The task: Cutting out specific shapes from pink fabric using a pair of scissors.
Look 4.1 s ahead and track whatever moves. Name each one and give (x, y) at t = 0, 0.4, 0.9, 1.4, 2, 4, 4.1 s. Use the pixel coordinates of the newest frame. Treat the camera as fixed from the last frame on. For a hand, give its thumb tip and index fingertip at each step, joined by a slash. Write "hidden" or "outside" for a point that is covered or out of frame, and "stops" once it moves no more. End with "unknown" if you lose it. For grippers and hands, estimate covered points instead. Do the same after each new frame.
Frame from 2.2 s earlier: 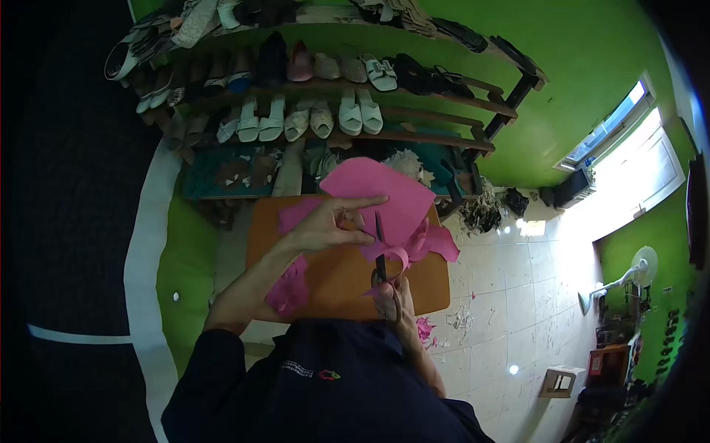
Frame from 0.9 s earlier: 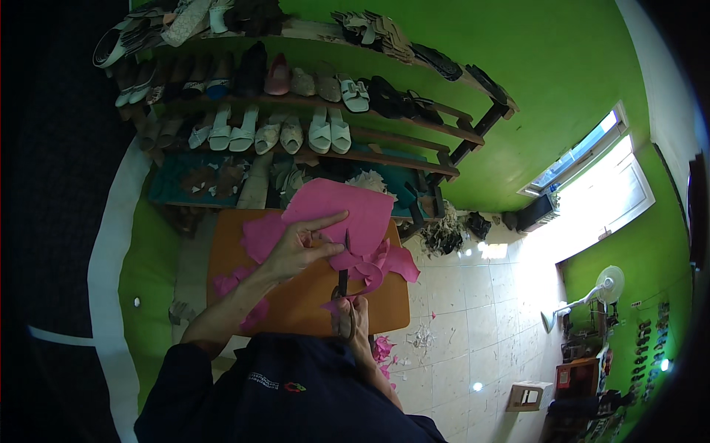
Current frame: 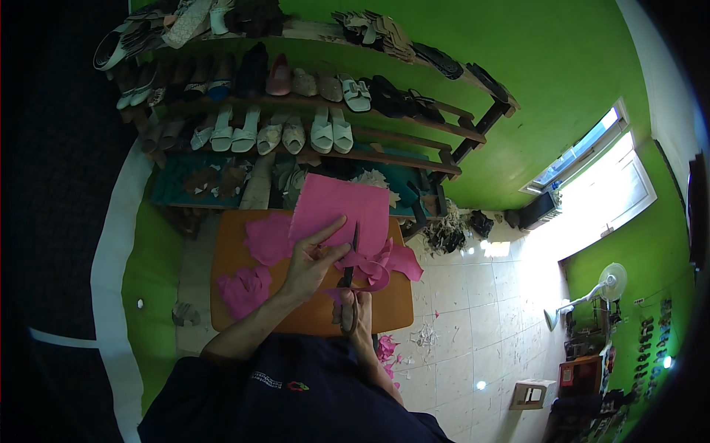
large pink fabric piece: (342, 216) (340, 215) (343, 220) (340, 217) (320, 203) (341, 217) (342, 217)
left hand: (345, 251)/(342, 218) (346, 249)/(340, 219) (349, 260)/(343, 227) (346, 259)/(339, 228) (325, 224)/(317, 205) (325, 242)/(338, 204) (325, 243)/(339, 204)
right hand: (343, 289)/(336, 298) (338, 285)/(336, 296) (339, 280)/(335, 290) (337, 280)/(330, 291) (337, 292)/(336, 300) (356, 284)/(366, 304) (355, 285)/(365, 304)

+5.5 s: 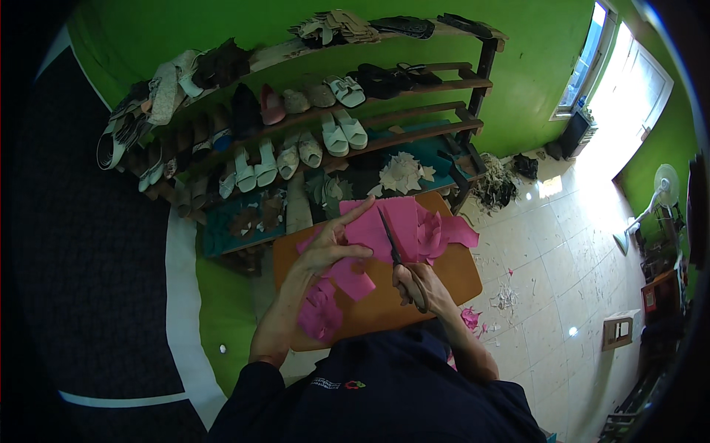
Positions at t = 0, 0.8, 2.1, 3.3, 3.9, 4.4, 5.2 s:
scissors: (397, 259) (395, 258) (393, 266) (401, 272) (387, 273) (386, 273) (391, 269)
large pink fabric piece: (379, 227) (388, 225) (369, 234) (362, 245) (359, 241) (360, 237) (361, 233)
left hand: (370, 258)/(372, 202) (367, 258)/(365, 241) (371, 246)/(361, 216) (377, 266)/(374, 244) (369, 257)/(363, 234) (371, 252)/(361, 229) (374, 250)/(363, 220)
right hand: (396, 267)/(401, 288) (390, 269)/(400, 288) (381, 278)/(403, 293) (396, 278)/(407, 301) (383, 283)/(388, 298) (376, 281)/(384, 291) (382, 276)/(394, 293)

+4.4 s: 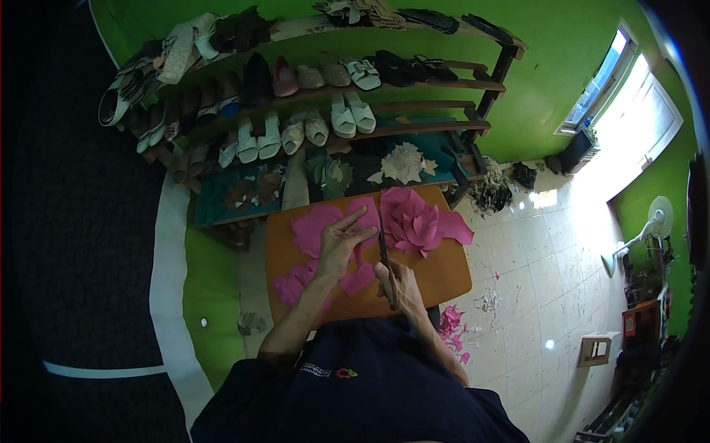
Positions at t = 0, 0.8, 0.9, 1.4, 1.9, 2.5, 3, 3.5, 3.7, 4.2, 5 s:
scissors: (385, 258) (391, 254) (390, 254) (397, 254) (397, 257) (389, 252) (391, 248) (398, 257) (399, 257) (402, 254) (394, 270)
large pink fabric piece: (363, 218) (365, 214) (363, 213) (365, 209) (365, 207) (365, 208) (365, 205) (370, 212) (373, 215) (377, 205) (370, 236)
left hand: (373, 235)/(364, 210) (377, 233)/(368, 202) (376, 231)/(366, 199) (373, 234)/(373, 194) (366, 228)/(368, 193) (375, 236)/(376, 200) (377, 230)/(374, 198) (386, 228)/(372, 200) (389, 229)/(375, 203) (376, 227)/(376, 211) (359, 245)/(373, 234)
right hand: (375, 264)/(380, 276) (382, 259)/(390, 279) (382, 259)/(391, 279) (390, 261)/(406, 283) (388, 268)/(405, 287) (386, 260)/(394, 280) (395, 256)/(395, 281) (396, 258)/(397, 282) (396, 258)/(397, 283) (398, 263)/(398, 285) (385, 278)/(402, 293)

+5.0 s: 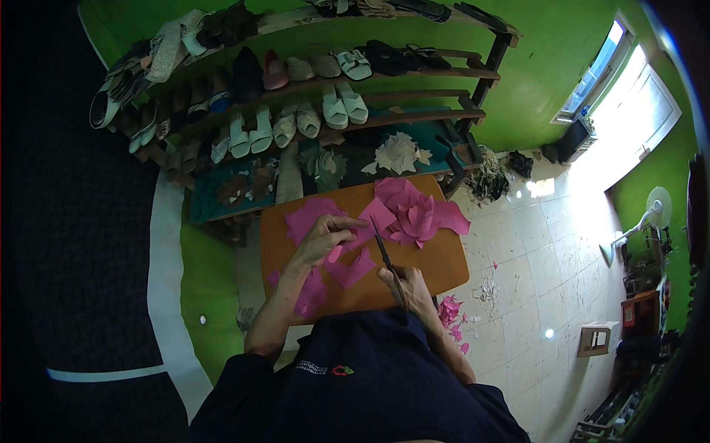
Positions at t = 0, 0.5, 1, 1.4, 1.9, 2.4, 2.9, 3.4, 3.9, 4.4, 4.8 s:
scissors: (387, 261) (388, 264) (389, 265) (391, 264) (385, 268) (387, 268) (389, 276) (396, 280) (408, 280) (405, 278) (419, 253)
large pink fabric piece: (363, 228) (363, 229) (365, 242) (361, 237) (360, 242) (367, 244) (360, 251) (312, 270) stops
small rectangular pink fabric piece: (353, 269) (353, 269) (353, 269) (353, 269) (353, 269) (353, 269) (353, 269) (353, 269) (361, 265) (364, 276) (405, 266)
left hand: (352, 238)/(365, 226) (351, 237)/(364, 227) (358, 247)/(370, 235) (356, 247)/(366, 230) (352, 250)/(363, 235) (355, 252)/(367, 236) (350, 265)/(366, 247) (309, 282)/(323, 267) (343, 282)/(350, 278) (360, 295)/(366, 291) (395, 281)/(392, 265)
right hand: (378, 271)/(396, 285) (377, 274)/(401, 289) (382, 272)/(398, 292) (388, 272)/(397, 294) (380, 276)/(394, 293) (380, 278)/(400, 296) (383, 284)/(402, 300) (388, 288)/(404, 302) (400, 286)/(413, 303) (398, 285)/(414, 302) (399, 272)/(413, 276)

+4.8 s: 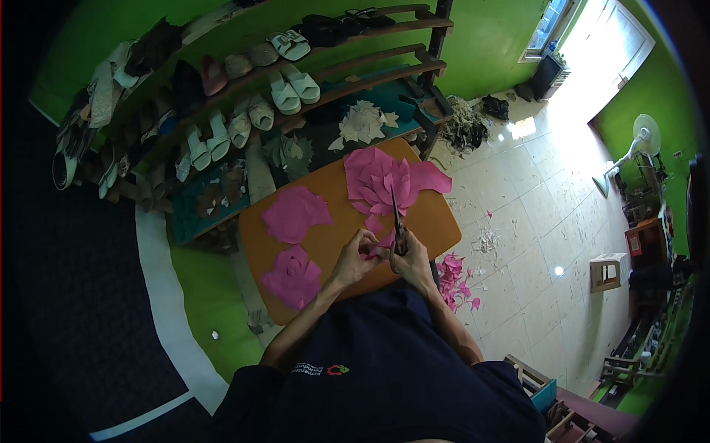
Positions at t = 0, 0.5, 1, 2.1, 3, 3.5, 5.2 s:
scissors: (398, 224) (404, 194) (374, 228) (358, 218) (367, 227) (365, 229) (366, 235)
small rectangular pink fabric piece: (378, 246) (370, 262) (309, 180) (308, 187) (308, 185) (319, 189) (326, 198)
left hand: (381, 257)/(374, 241) (362, 258)/(370, 244) (317, 189)/(308, 170) (339, 191)/(324, 174) (331, 193)/(319, 177) (341, 204)/(330, 178) (337, 222)/(338, 186)
right hand: (382, 248)/(398, 249) (389, 212)/(397, 218) (363, 240)/(373, 248) (345, 231)/(361, 244) (357, 241)/(370, 256) (355, 246)/(373, 256) (365, 249)/(384, 264)

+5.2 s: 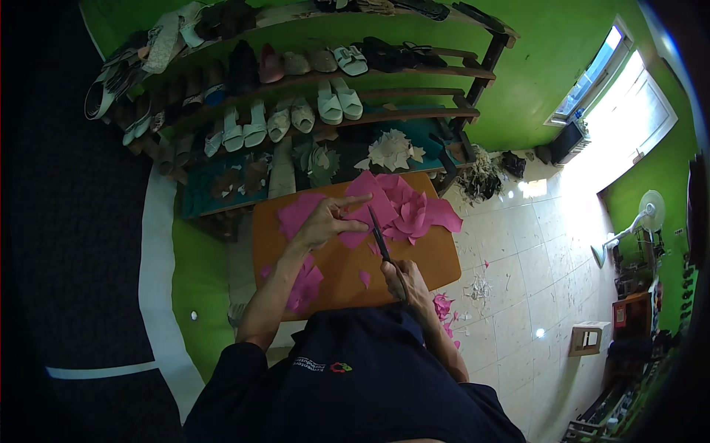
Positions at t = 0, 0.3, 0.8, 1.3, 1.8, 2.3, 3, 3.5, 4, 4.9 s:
left hand: (361, 233)/(370, 200) (362, 224)/(367, 187) (371, 231)/(373, 196) (373, 218)/(368, 193) (372, 214)/(364, 194) (375, 215)/(366, 200) (371, 219)/(364, 199) stops
right hand: (382, 263)/(393, 282) (381, 266)/(395, 284) (385, 257)/(388, 276) (389, 253)/(387, 275) (379, 252)/(385, 271) (380, 248)/(383, 266) (379, 244)/(384, 265) (379, 246)/(387, 268) (380, 249)/(394, 272) (374, 249)/(377, 266)

